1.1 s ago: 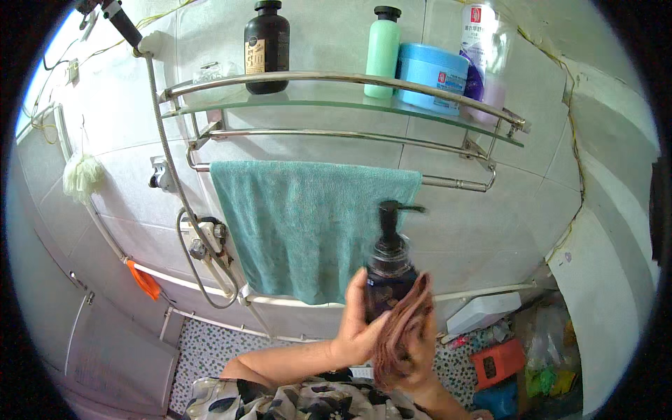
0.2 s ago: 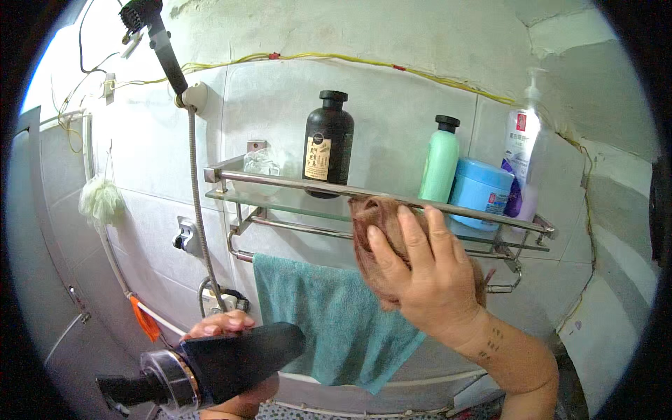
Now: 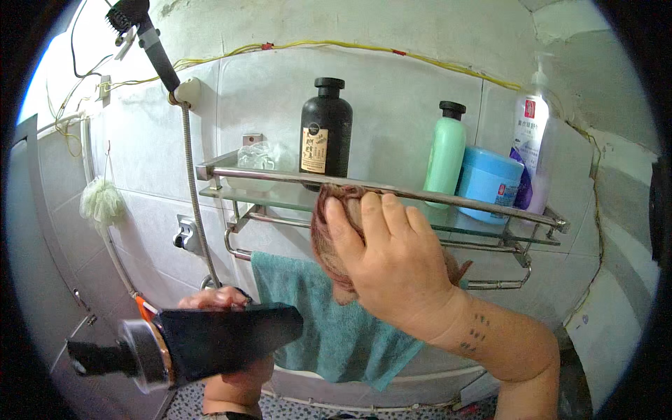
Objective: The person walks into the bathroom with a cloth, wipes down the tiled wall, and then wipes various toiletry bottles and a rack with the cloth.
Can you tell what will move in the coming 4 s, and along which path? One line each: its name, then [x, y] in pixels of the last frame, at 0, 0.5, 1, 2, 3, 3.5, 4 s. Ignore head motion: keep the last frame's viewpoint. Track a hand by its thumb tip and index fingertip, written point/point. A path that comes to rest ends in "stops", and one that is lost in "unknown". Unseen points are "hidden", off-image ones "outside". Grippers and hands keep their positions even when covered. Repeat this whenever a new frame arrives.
dark blue pump bottle: [210, 342] [306, 89] [402, 120] [389, 129] stops
brown cloth: [336, 233] [427, 246] [470, 293] [489, 319] [417, 380] [441, 410] [428, 403]
black bottle with beige label: [326, 136] [326, 136] [326, 136] [330, 136] [388, 399] [408, 379] [402, 375]
left hand: [215, 362]/[195, 299] [271, 43]/[286, 31] [410, 115]/[377, 82] [348, 137]/[315, 73] [369, 393]/[369, 361] [395, 409]/[363, 351] [403, 393]/[396, 354]
right hand: [354, 247]/[341, 206] [443, 295]/[429, 232] [468, 325]/[481, 273] [477, 343]/[510, 300] [406, 402]/[422, 360] outside/[439, 377] [407, 419]/[432, 390]

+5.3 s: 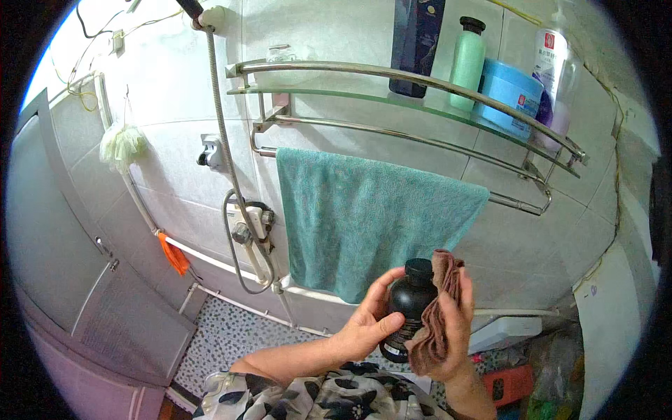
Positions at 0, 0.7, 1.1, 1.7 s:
brown cloth: [436, 315] [400, 336] [406, 336] [400, 331]
black bottle with beige label: [407, 312] outside [365, 45] [356, 43]
crumpled clear plastic piece: [286, 58] hidden hidden [287, 26]
left hand: [399, 312]/[402, 270] outside [375, 29]/[350, 26] [286, 22]/[284, 22]
right hand: [401, 351]/[428, 303] [389, 359]/[402, 334] [395, 354]/[407, 332] [392, 349]/[402, 327]

